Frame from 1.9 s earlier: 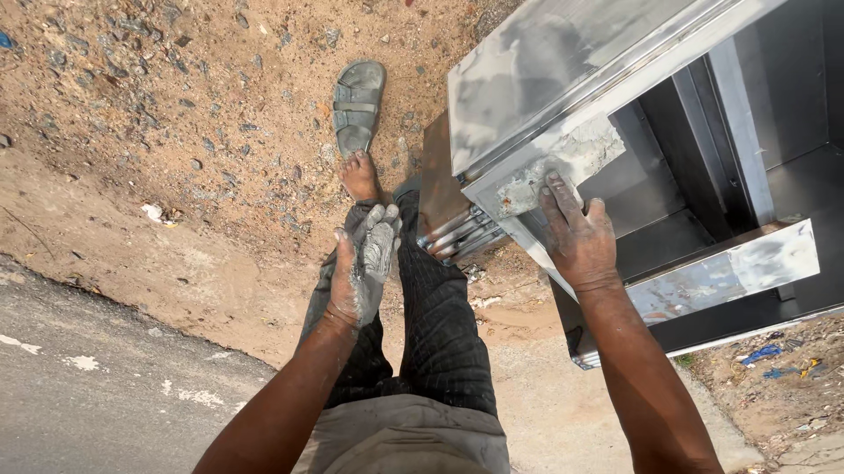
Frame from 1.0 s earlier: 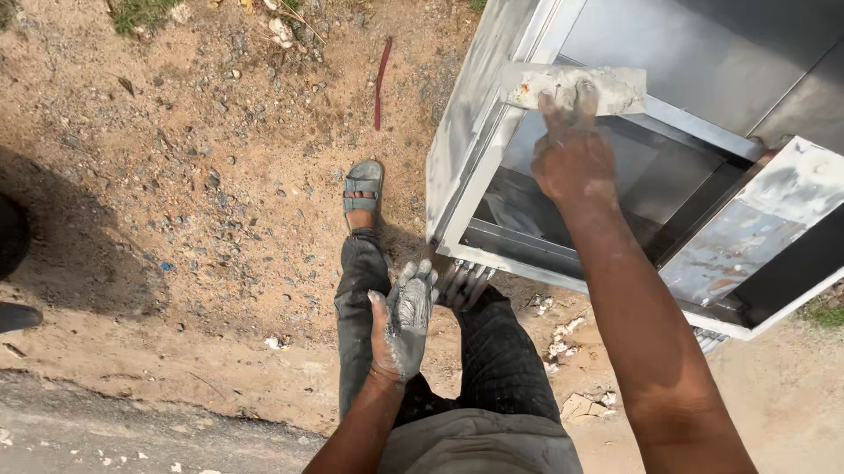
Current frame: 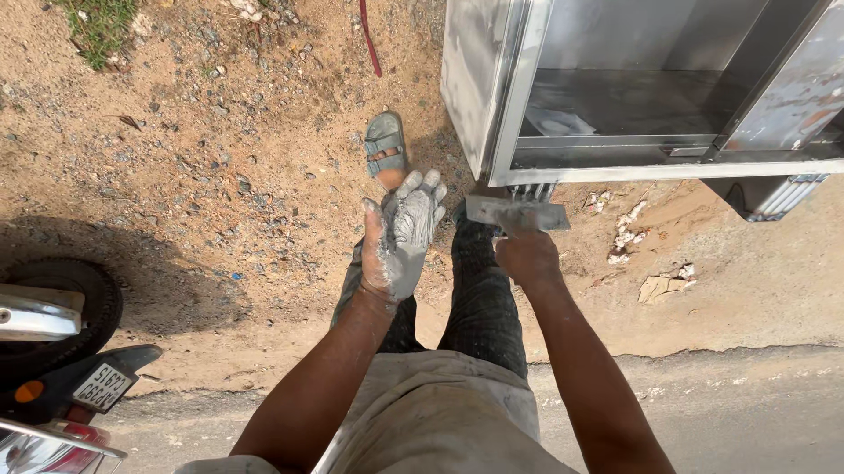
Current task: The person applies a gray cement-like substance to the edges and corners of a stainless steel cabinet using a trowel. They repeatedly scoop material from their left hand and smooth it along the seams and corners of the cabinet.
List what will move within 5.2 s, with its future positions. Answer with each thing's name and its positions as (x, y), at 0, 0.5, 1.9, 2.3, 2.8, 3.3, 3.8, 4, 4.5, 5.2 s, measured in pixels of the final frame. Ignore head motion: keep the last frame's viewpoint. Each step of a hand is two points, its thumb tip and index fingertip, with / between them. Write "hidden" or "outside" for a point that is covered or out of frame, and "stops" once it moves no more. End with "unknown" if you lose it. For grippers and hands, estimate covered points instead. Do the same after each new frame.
rectangular metal trowel: (517, 215) (623, 44) (546, 199) (543, 189) (554, 201) (595, 179) (616, 203) (636, 179) (658, 200) (690, 198)
left hand: (363, 207)/(418, 177) (328, 212)/(375, 186) (420, 271)/(431, 257) (410, 252)/(423, 234) (469, 277)/(488, 258) (486, 276)/(499, 261) (521, 276)/(531, 262) (527, 271)/(537, 258) (545, 259)/(554, 248) (564, 260)/(575, 251)
right hand: (505, 248)/(499, 219) (580, 96)/(584, 90) (524, 237)/(531, 205) (522, 238)/(527, 209) (536, 235)/(540, 204) (568, 230)/(578, 202) (598, 234)/(606, 203) (607, 228)/(619, 201) (638, 225)/(651, 199) (672, 228)/(683, 202)

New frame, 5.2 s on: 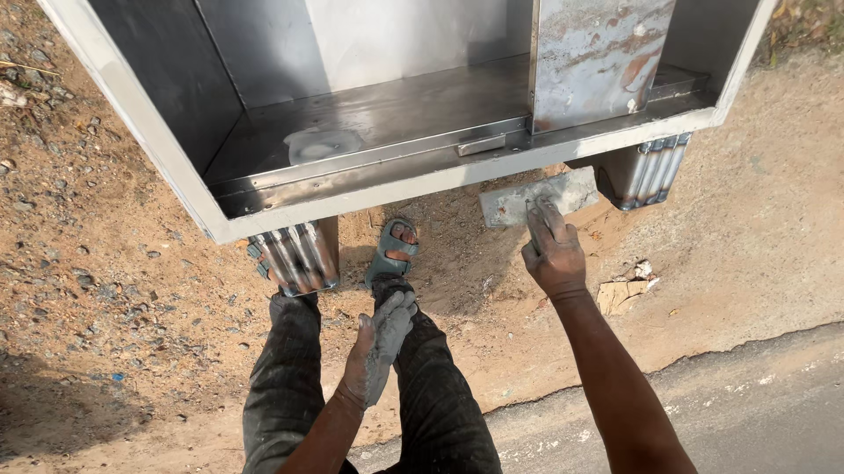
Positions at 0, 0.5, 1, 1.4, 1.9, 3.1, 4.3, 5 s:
rectangular metal trowel: (538, 198) (294, 195) (258, 182) (388, 169) (537, 136) (343, 205) (427, 178) (586, 304)
left hand: (365, 313)/(403, 294) (366, 314)/(396, 293) (284, 357)/(311, 313) (358, 349)/(380, 295) (381, 312)/(412, 261) (195, 374)/(239, 323) (412, 382)/(428, 334) (517, 267)/(497, 218)
right hand: (532, 238)/(529, 204) (345, 248)/(308, 238) (321, 215)/(282, 211) (450, 198)/(412, 197) (578, 185)/(547, 166) (332, 267)/(336, 259) (454, 160)/(423, 167) (614, 330)/(592, 306)

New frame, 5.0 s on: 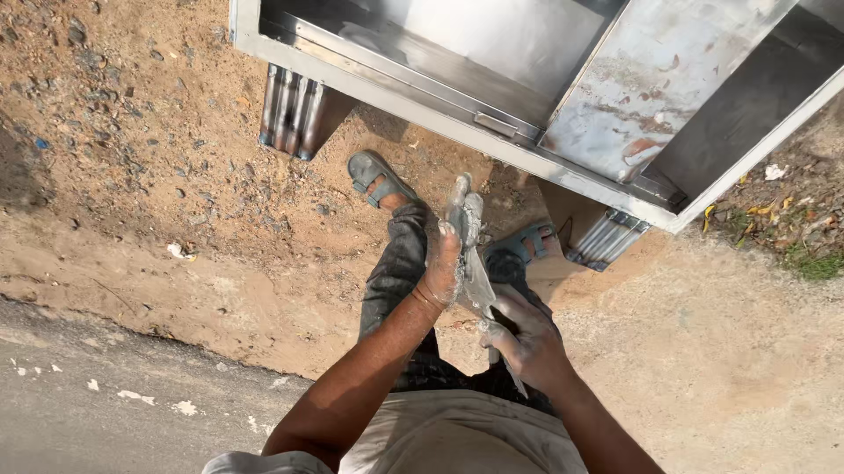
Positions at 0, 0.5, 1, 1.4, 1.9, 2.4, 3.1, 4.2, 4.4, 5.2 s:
rectangular metal trowel: (481, 292) (603, 240) (586, 197) (608, 212) (627, 228) (670, 235) (703, 264) (740, 198) (736, 171) (742, 166)
left hand: (448, 228)/(458, 191) (434, 250)/(454, 230) (435, 235)/(448, 236) (446, 240)/(456, 242) (490, 253)/(498, 254) (526, 268)/(523, 271) (527, 275)/(528, 276) (651, 295)/(661, 289) (662, 303)/(666, 295) (666, 279)/(670, 277)
right hand: (489, 324)/(485, 298) (579, 286)/(605, 244) (548, 231)/(574, 197) (567, 246)/(591, 218) (594, 260)/(620, 228) (632, 265)/(659, 240) (694, 303)/(699, 277) (753, 235)/(743, 220) (760, 212)/(740, 200) (768, 201)/(746, 188)

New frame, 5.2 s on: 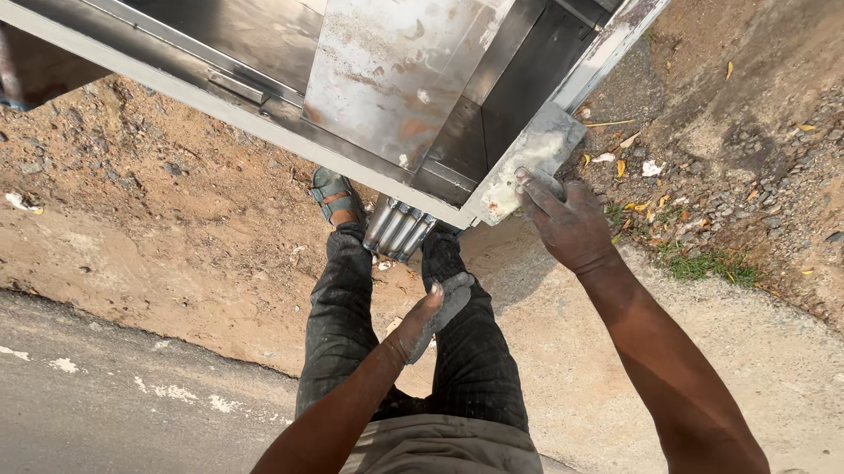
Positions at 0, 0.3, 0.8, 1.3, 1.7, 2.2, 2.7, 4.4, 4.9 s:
rectangular metal trowel: (527, 163) (572, 162) (605, 110) outside (612, 94) (472, 247) (723, 86) (321, 305) (252, 315)
left hand: (434, 280)/(466, 276) (427, 285)/(458, 278) (430, 282)/(460, 277) (428, 283)/(458, 281) (416, 277)/(454, 294) (289, 260)/(338, 257) (296, 255)/(353, 246) (188, 217)/(300, 215) (167, 254)/(237, 258)
right hand: (550, 204)/(528, 188) (574, 210)/(558, 190) (630, 164)/(598, 138) (688, 75)/(696, 6) (572, 136)/(577, 87) (446, 276)/(459, 244) (637, 118)/(655, 111) (318, 354)/(316, 327) (279, 365)/(247, 340)

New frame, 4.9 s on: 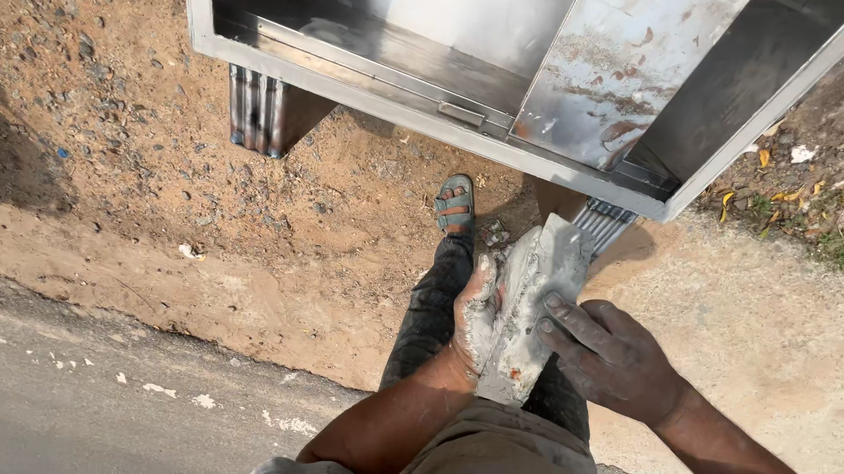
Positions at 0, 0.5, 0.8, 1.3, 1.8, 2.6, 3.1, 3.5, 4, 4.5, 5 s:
rectangular metal trowel: (534, 311) (503, 163) (540, 172) (692, 237) (548, 150) (653, 257) (633, 249) (656, 240) (646, 221) (531, 162) (664, 341)
left hand: (478, 255)/(551, 251) (397, 269)/(463, 241) (420, 266)/(492, 227) (468, 261)/(542, 223) (425, 254)/(516, 206) (512, 208)/(515, 173) (493, 236)/(502, 224) (488, 239)/(502, 228) (526, 241)/(537, 224) (463, 274)/(485, 268) (543, 237)/(578, 227)
right hand: (563, 358)/(546, 331) (528, 233)/(509, 205) (546, 217)/(539, 185) (671, 280)/(679, 243) (547, 191)/(555, 158) (621, 301)/(646, 264) (603, 280)/(628, 247) (618, 273)/(646, 241) (605, 265)/(631, 230) (523, 224)/(542, 179) (649, 371)/(664, 335)

